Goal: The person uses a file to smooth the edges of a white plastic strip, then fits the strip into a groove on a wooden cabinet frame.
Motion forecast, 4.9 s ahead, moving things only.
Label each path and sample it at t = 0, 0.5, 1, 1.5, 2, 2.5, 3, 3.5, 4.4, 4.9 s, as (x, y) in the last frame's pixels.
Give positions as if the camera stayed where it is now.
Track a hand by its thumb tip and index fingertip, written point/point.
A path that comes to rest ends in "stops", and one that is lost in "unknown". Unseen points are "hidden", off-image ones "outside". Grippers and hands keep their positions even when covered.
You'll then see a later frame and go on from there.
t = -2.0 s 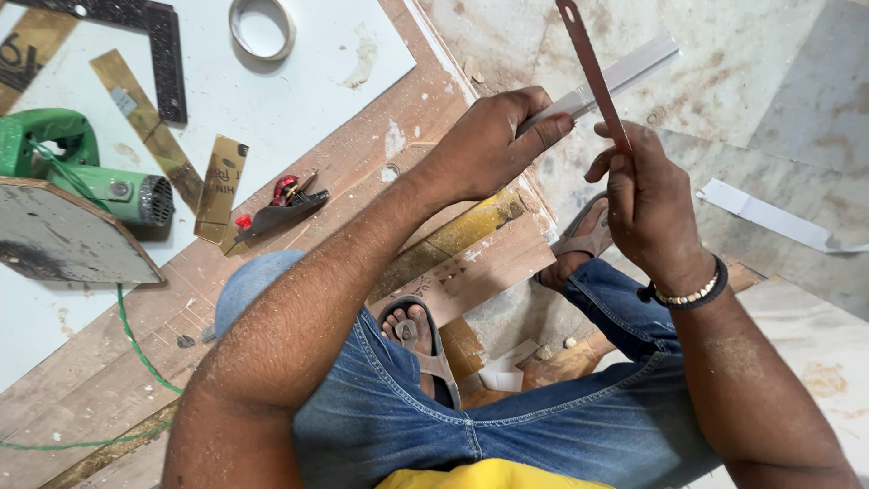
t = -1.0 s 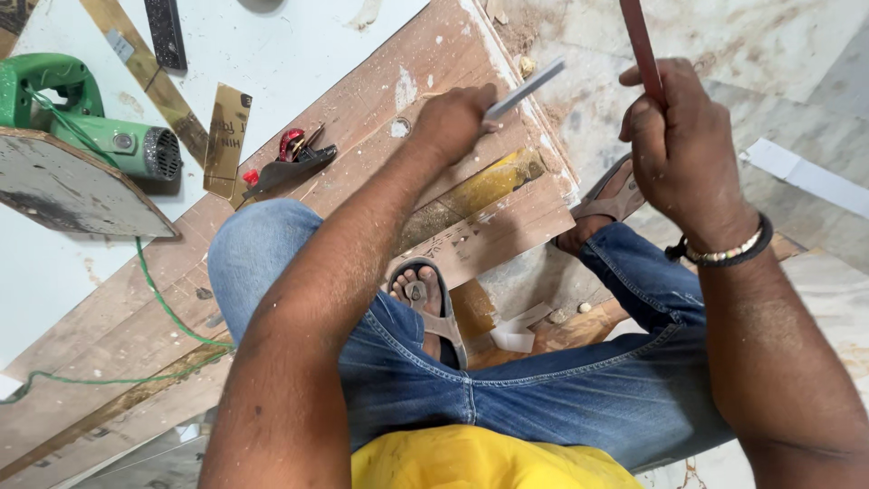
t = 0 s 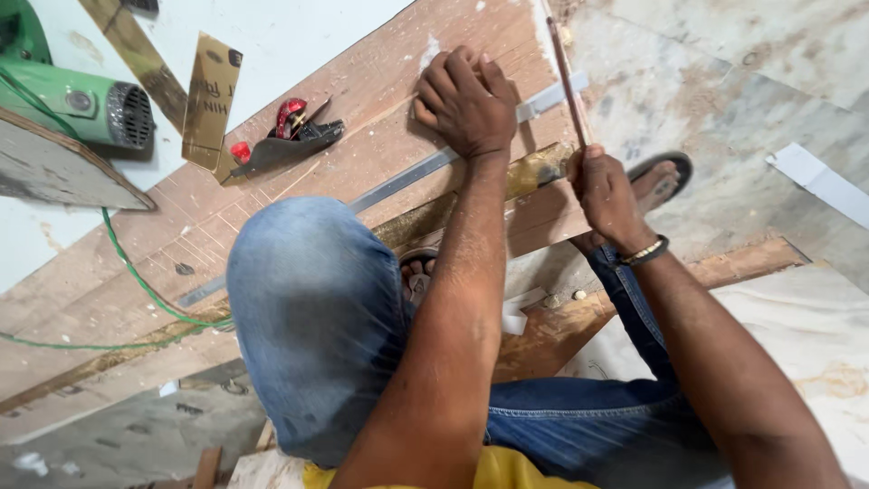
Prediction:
long white-grey trim strip: (401, 182) (399, 172) (400, 173) (409, 167) (412, 165) stops
red hacksaw blade: (574, 115) (541, 113) (544, 116) (551, 129) (557, 143) (548, 110) (561, 152) (568, 155) (542, 121) (539, 128)
left hand: (483, 61)/(465, 56) (483, 60)/(477, 61) stops
right hand: (594, 145)/(574, 182) (556, 136)/(553, 166) (558, 143)/(558, 168) (563, 148)/(560, 171) (565, 152)/(563, 179) (559, 148)/(558, 173) (568, 169)/(569, 181) (577, 165)/(571, 196) (556, 157)/(553, 173) (559, 150)/(559, 167)

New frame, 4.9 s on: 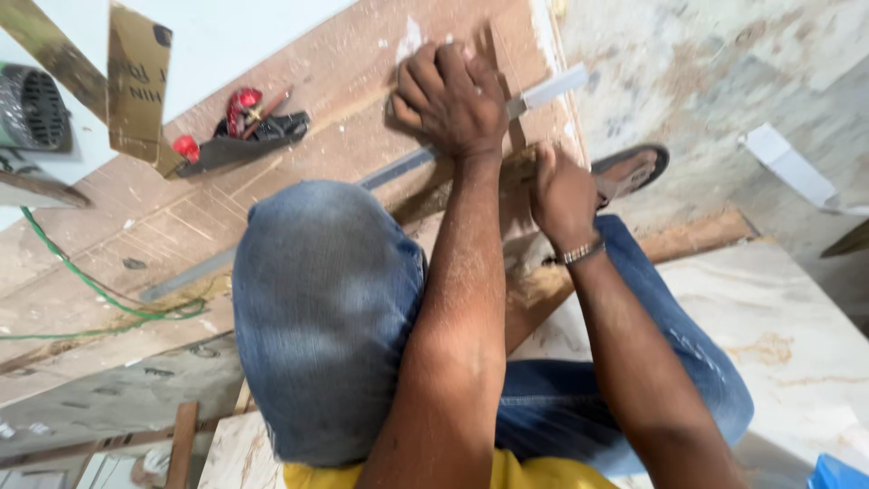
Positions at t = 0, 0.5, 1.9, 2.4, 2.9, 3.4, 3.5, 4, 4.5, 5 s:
red hacksaw blade: (524, 120) (544, 146) (521, 91) (529, 125) (527, 127) (542, 139) (519, 89) (535, 114) (543, 128) (523, 92)
right hand: (546, 150)/(544, 164) (553, 166)/(546, 180) (545, 136)/(539, 145) (557, 140)/(550, 164) (554, 139)/(547, 157) (548, 152)/(547, 151) (540, 135)/(539, 138) (554, 143)/(543, 152) (556, 145)/(550, 158) (546, 141)/(549, 144)

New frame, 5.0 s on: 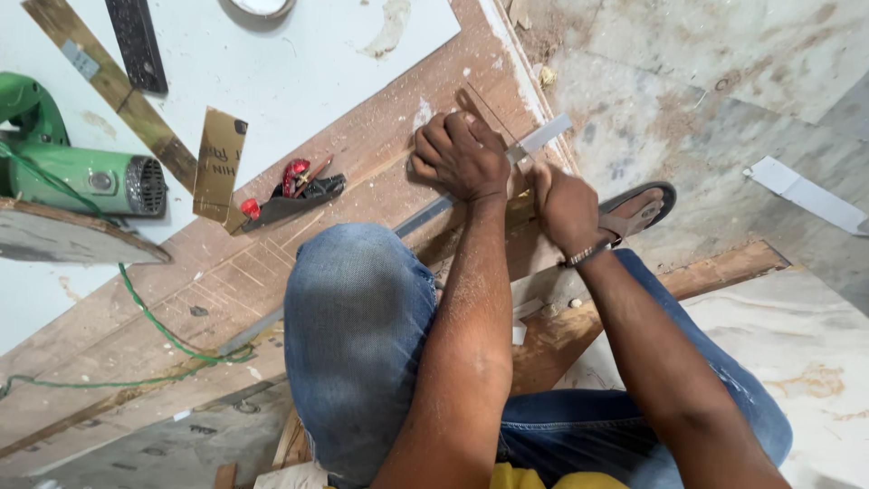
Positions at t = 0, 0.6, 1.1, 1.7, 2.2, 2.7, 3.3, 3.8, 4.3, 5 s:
red hacksaw blade: (517, 147) (545, 180) (542, 176) (537, 172) (538, 171) (545, 182) (523, 163) (544, 182) (522, 152) (611, 152)
right hand: (542, 185)/(548, 187) (560, 196)/(557, 203) (557, 190)/(556, 207) (548, 185)/(539, 197) (554, 185)/(555, 201) (561, 194)/(558, 206) (543, 180)/(539, 193) (553, 189)/(552, 194) (544, 178)/(542, 190) (606, 182)/(592, 187)

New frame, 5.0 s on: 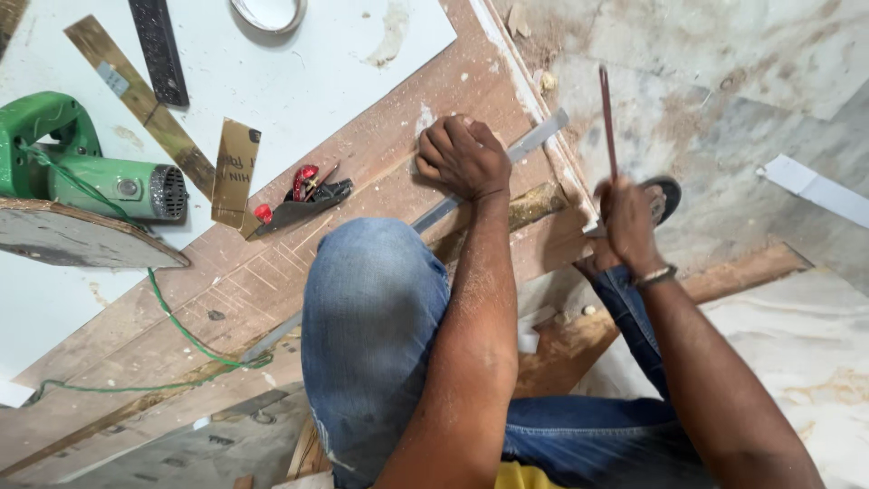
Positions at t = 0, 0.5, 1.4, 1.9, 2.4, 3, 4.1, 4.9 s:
long white-grey trim strip: (428, 220) (431, 223) (729, 181) (718, 195) (711, 190) (641, 155) (371, 218) (368, 216)
red hacksaw blade: (612, 152) (616, 80) (854, 157) (841, 156) outside (778, 120) (545, 126) (546, 121)
left hand: (471, 117)/(466, 121) (495, 86)/(490, 90) (713, 211)/(681, 203) (697, 221)/(684, 195) (691, 183)/(643, 231) (621, 174)/(611, 157) (516, 125)/(490, 109) (516, 124)/(491, 108)
right hand: (609, 181)/(596, 188) (576, 112)/(591, 103) outside/(778, 148) outside/(770, 160) (848, 158)/(770, 146) (725, 119)/(716, 135) (557, 164)/(561, 156) (557, 162)/(561, 152)

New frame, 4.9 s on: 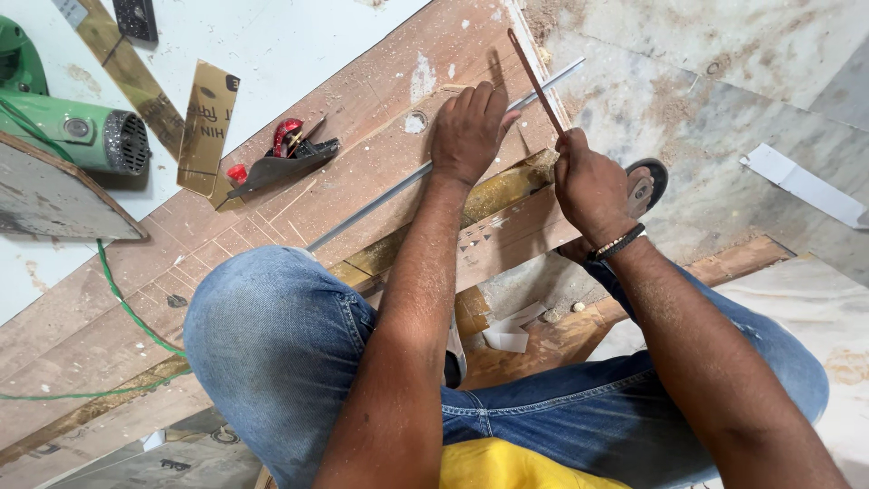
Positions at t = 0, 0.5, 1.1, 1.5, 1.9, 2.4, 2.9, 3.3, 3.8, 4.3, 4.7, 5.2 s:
long white-grey trim strip: (367, 208) (368, 205) (269, 241) (290, 219) (299, 209) (307, 201) (302, 169) (289, 186) (274, 156) (258, 135) (217, 114) (251, 71)
red hacksaw blade: (551, 113) (555, 111) (609, 102) (609, 67) (628, 70) (641, 71) (646, 55) (619, 59) (637, 70) (629, 43) (693, 7) outside
left hand: (520, 116)/(496, 100) (520, 110)/(498, 89) (568, 77)/(538, 91) (575, 59)/(536, 71) (571, 61)/(547, 68) (591, 35)/(557, 50) (587, 80)/(576, 85) (553, 20)/(532, 24) outside/(553, 17) outside (609, 2)/(568, 16) outside/(599, 4)
right hand: (562, 153)/(566, 144) (568, 150)/(570, 145) (610, 154)/(603, 149) (613, 128)/(602, 135) (633, 123)/(622, 131) (641, 127)/(632, 134) (632, 110)/(626, 124) (629, 119)/(616, 129) (655, 144)/(606, 158) (637, 119)/(597, 151) (695, 86)/(634, 122) (689, 78)/(633, 113)

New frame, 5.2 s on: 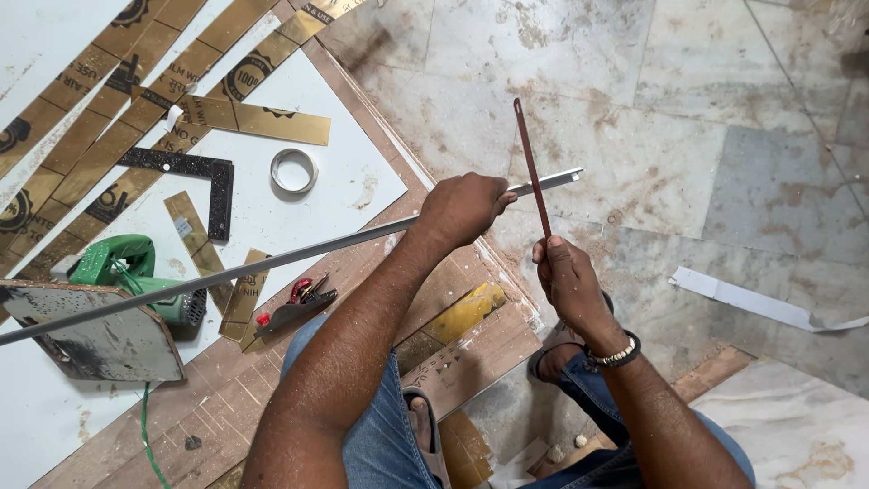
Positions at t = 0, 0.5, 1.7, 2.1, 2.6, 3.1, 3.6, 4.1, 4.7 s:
long white-grey trim strip: (292, 257) (293, 251) (305, 264) (492, 185) (493, 207) (488, 208) (484, 205) (486, 215) (502, 219)
red hacksaw blade: (538, 193) (539, 195) (536, 204) (541, 196) (546, 181) (576, 168) (591, 161) (534, 213) (536, 222)
left hand: (516, 197)/(496, 206) (514, 197)/(495, 204) (508, 196)/(493, 200) (487, 195)/(471, 210) (483, 213)/(465, 232) (477, 216)/(457, 235) (472, 216)/(458, 230) (474, 222)/(457, 237) (491, 224)/(472, 242)
right hand: (555, 237)/(535, 261) (558, 237)/(535, 262) (555, 243)/(535, 268) (559, 227)/(535, 257) (769, 361)/(663, 325) (757, 302)/(662, 301) (607, 219)/(552, 240) (552, 255)/(526, 270) (552, 257)/(524, 276)

